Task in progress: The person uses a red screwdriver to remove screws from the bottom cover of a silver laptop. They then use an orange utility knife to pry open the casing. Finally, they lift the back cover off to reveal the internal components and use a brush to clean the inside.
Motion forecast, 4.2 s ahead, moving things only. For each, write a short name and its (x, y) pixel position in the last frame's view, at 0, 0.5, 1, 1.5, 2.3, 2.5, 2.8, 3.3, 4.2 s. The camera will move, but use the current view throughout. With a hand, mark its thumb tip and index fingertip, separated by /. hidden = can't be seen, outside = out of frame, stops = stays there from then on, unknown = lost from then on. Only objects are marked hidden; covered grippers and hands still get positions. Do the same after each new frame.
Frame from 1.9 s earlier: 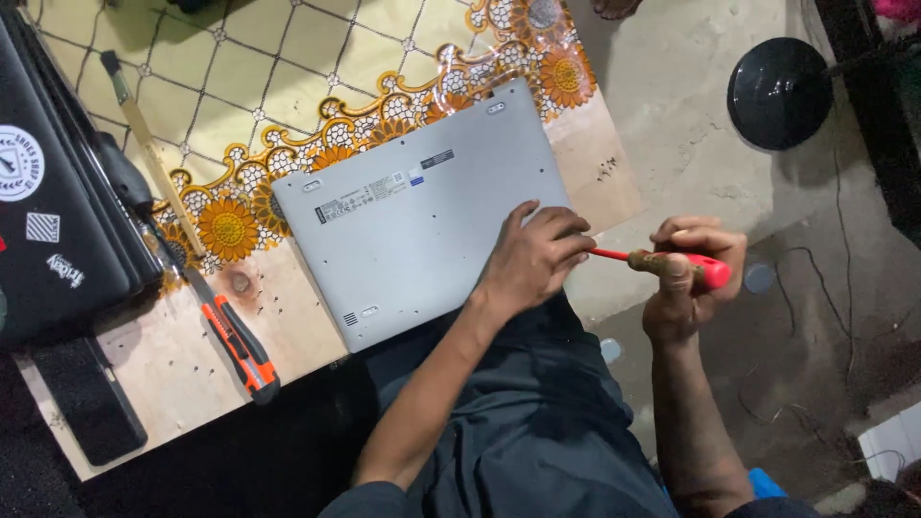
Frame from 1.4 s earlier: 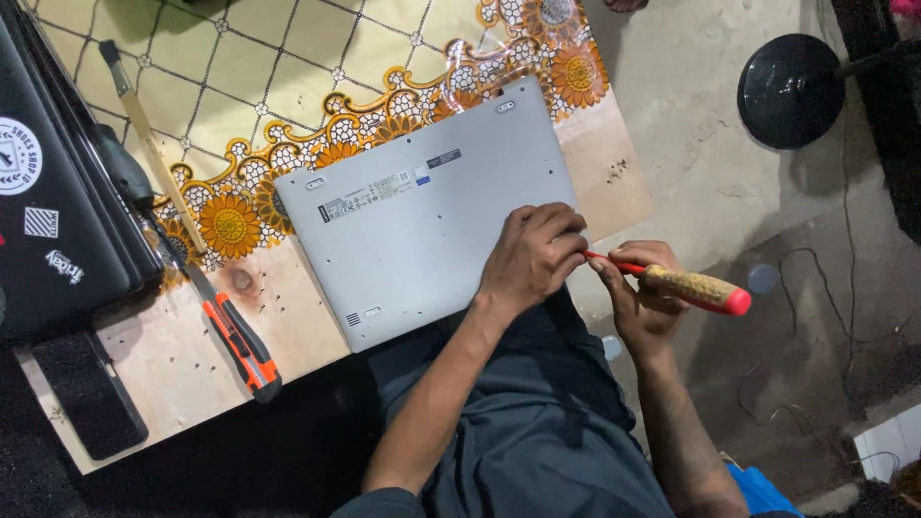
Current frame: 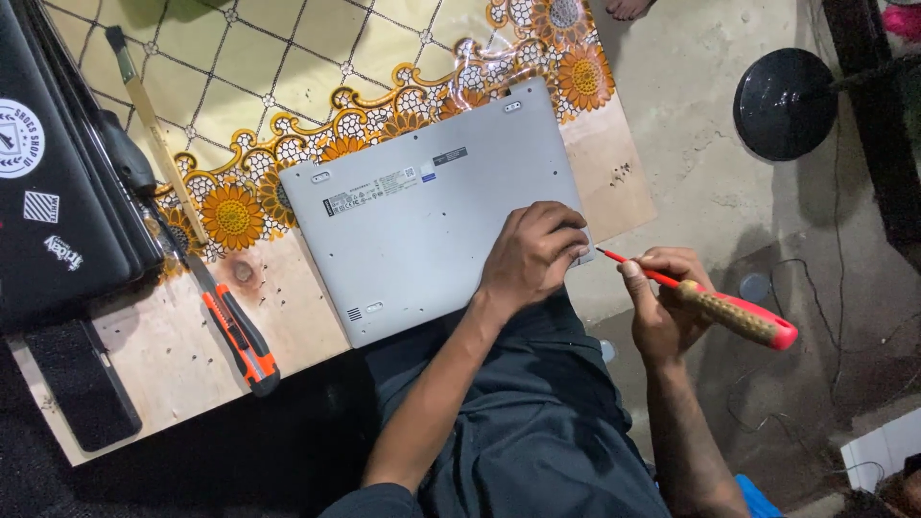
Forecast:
red screwdriver: (696, 294) (676, 297) (634, 311) (614, 322) (492, 80) (466, 81) (460, 93) (448, 99) (431, 83)
left hand: (584, 248)/(583, 244) (344, 296)/(338, 286) (286, 322)/(287, 317) (274, 331)/(274, 318) (432, 176)/(408, 138) (437, 171)/(409, 139) (436, 172)/(410, 138) (434, 175)/(411, 137) (451, 83)/(420, 58)
right hand: (624, 256)/(642, 263) (611, 266)/(626, 275) (581, 271)/(593, 275) (572, 286)/(572, 284) (447, 116)/(448, 111) (432, 113)/(438, 105) (427, 126)/(433, 120) (421, 129)/(423, 128) (444, 141)/(442, 141)

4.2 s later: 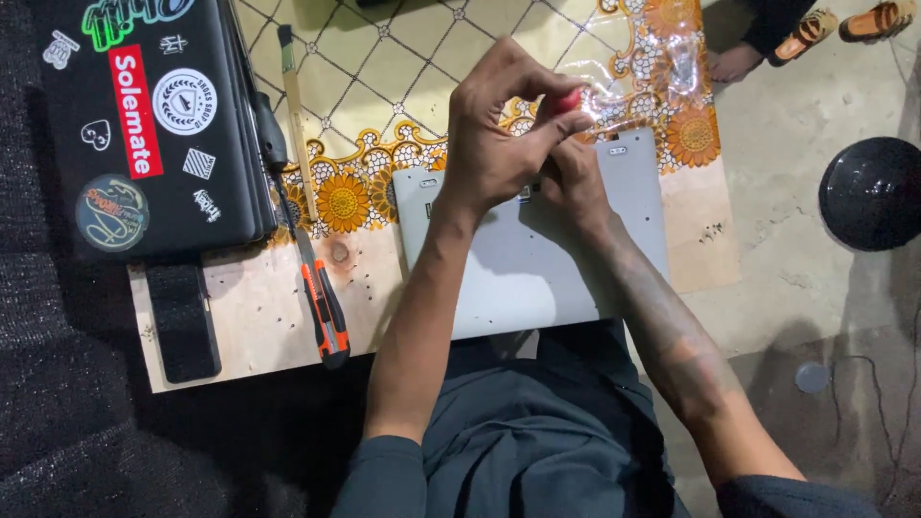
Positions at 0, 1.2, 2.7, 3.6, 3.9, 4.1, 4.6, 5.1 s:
red screwdriver: (558, 111) (512, 121) (528, 116) (523, 114) (521, 123) (518, 114) (552, 94) (606, 73)
left hand: (593, 114)/(575, 89) (534, 151)/(521, 133) (531, 150)/(523, 140) (528, 152)/(525, 137) (533, 156)/(521, 146) (526, 149)/(522, 142) (499, 145)/(506, 128) (516, 168)/(521, 157)
right hand: (546, 164)/(545, 163) (512, 153)/(516, 155) (514, 158)/(519, 147) (518, 154)/(519, 147) (516, 153)/(522, 156) (513, 157)/(517, 155) (515, 153)/(511, 140) (550, 126)/(549, 107)

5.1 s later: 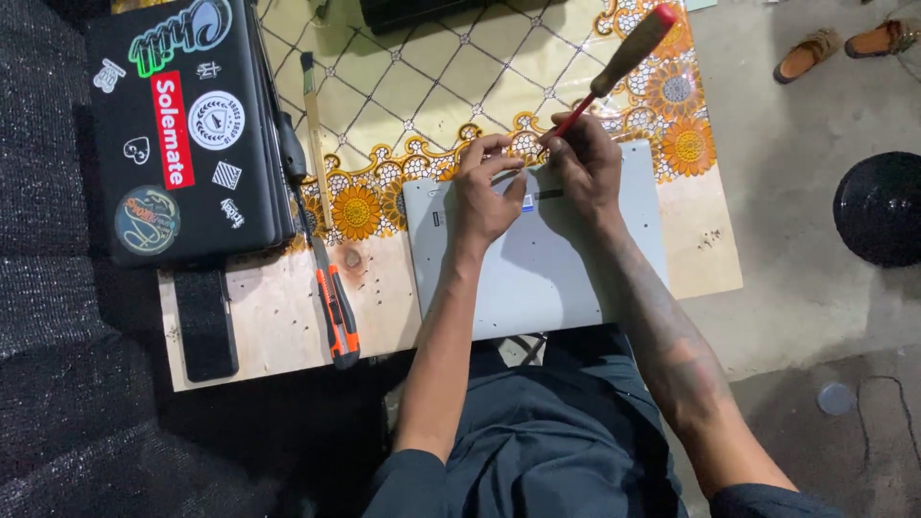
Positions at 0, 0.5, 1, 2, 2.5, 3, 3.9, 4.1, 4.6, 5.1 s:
red screwdriver: (602, 86) (611, 88) (610, 90) (610, 89) (609, 89) (608, 87) (743, 103) (724, 113) (703, 111) (683, 86)
left hand: (519, 176)/(524, 166) (517, 169)/(522, 172) (524, 162)/(516, 177) (514, 161)/(512, 173) (342, 247)/(340, 241) (387, 269)/(383, 268) (398, 254)/(397, 251) (503, 209)/(509, 195) (613, 165)/(617, 149) (709, 77)/(760, 9)
right hand: (550, 137)/(549, 119) (553, 136)/(557, 119) (551, 135)/(555, 121) (552, 138)/(557, 122) (553, 137)/(555, 123) (551, 137)/(553, 122) (669, 130)/(678, 122) (658, 139)/(664, 135) (644, 138)/(645, 134) (652, 167)/(652, 163)

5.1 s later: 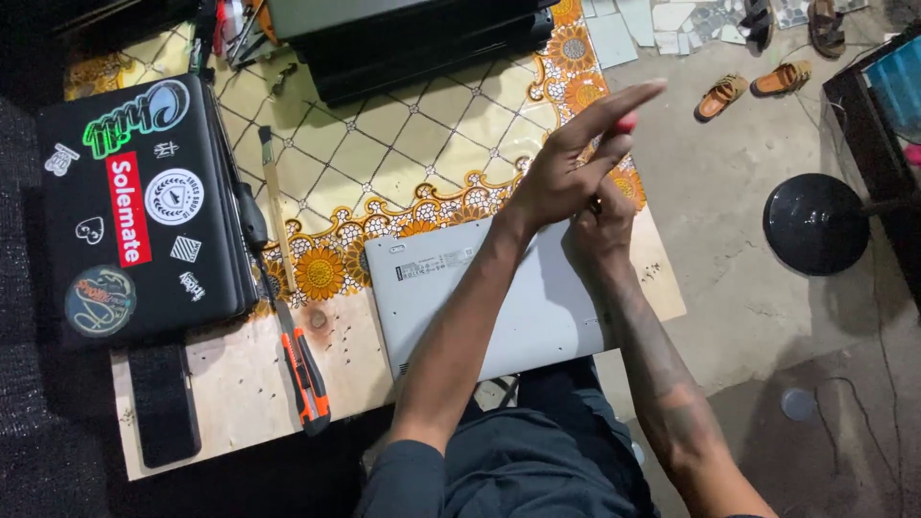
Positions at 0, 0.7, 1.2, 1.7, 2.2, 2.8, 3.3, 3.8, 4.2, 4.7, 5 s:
red screwdriver: (609, 145) (606, 148) (619, 172) (613, 161) (626, 170) (629, 163) (621, 165) (619, 172) (626, 169) (625, 171) (638, 166)
left hand: (627, 141)/(658, 89) (658, 162)/(620, 132) (602, 178)/(625, 158) (624, 168)/(609, 159) (609, 183)/(617, 166) (620, 181)/(623, 158) (621, 189)/(624, 164) (614, 185)/(622, 167) (610, 181)/(617, 160) (625, 184)/(619, 165) (561, 189)/(566, 178)
right hand: (595, 213)/(593, 209) (593, 203)/(586, 189) (601, 194)/(592, 189) (601, 193)/(586, 187) (597, 191)/(590, 202) (599, 189)/(592, 187) (600, 191)/(590, 192) (597, 184)/(576, 198) (597, 187)/(589, 185) (596, 194)/(590, 201) (596, 194)/(600, 175)

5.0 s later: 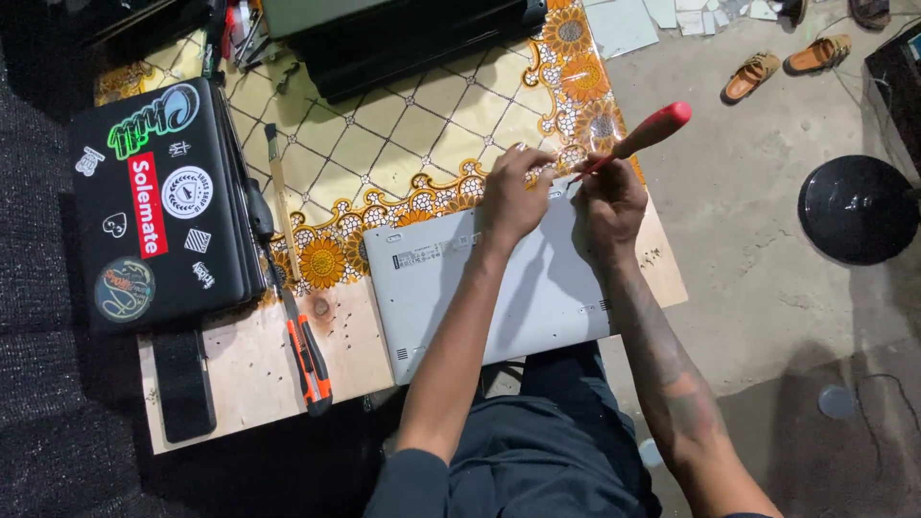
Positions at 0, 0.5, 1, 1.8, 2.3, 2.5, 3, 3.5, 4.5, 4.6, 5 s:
red screwdriver: (627, 147) (636, 154) (634, 168) (612, 144) (586, 144) (586, 139) (592, 139) (589, 146) (593, 141) (597, 135) (627, 93)
left hand: (549, 173)/(554, 162) (546, 200)/(542, 189) (546, 197)/(540, 188) (546, 198)/(540, 191) (550, 194)/(542, 191) (552, 193)/(542, 191) (549, 194)/(540, 193) (547, 188)/(543, 188) (539, 196)/(546, 189) stops
right hand: (587, 177)/(589, 158) (588, 170)/(590, 155) (589, 176)/(588, 151) (581, 172)/(578, 154) (573, 169)/(574, 161) (575, 161)/(571, 155) (573, 167)/(580, 154) (572, 163)/(578, 152) (569, 165)/(568, 154) (570, 168)/(574, 155) (610, 130)/(599, 117)

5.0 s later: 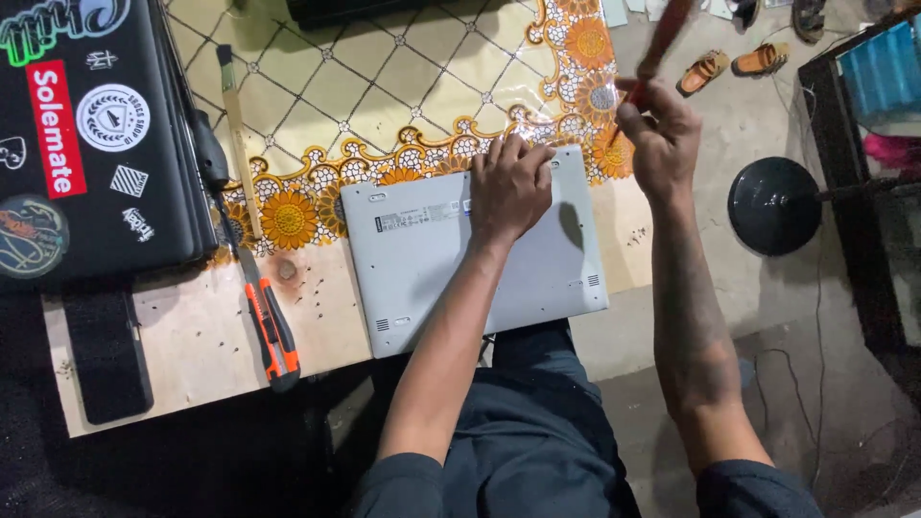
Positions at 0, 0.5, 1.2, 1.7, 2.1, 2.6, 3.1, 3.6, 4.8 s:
red screwdriver: (649, 66) (504, 88) stops
left hand: (542, 163)/(550, 155) (526, 253)/(533, 213) (434, 356)/(442, 344) (444, 340)/(456, 337) (532, 372)/(532, 359) (595, 311)/(605, 282) (590, 312)/(605, 284) (610, 302)/(617, 287) (540, 310)/(547, 285)
right hand: (626, 104)/(617, 88) (539, 109)/(525, 87) (524, 118)/(525, 92) (681, 226)/(689, 215) (616, 311)/(610, 300) (603, 309)/(599, 300) (597, 308)/(595, 306) (592, 310)/(589, 305) (605, 301)/(605, 303)

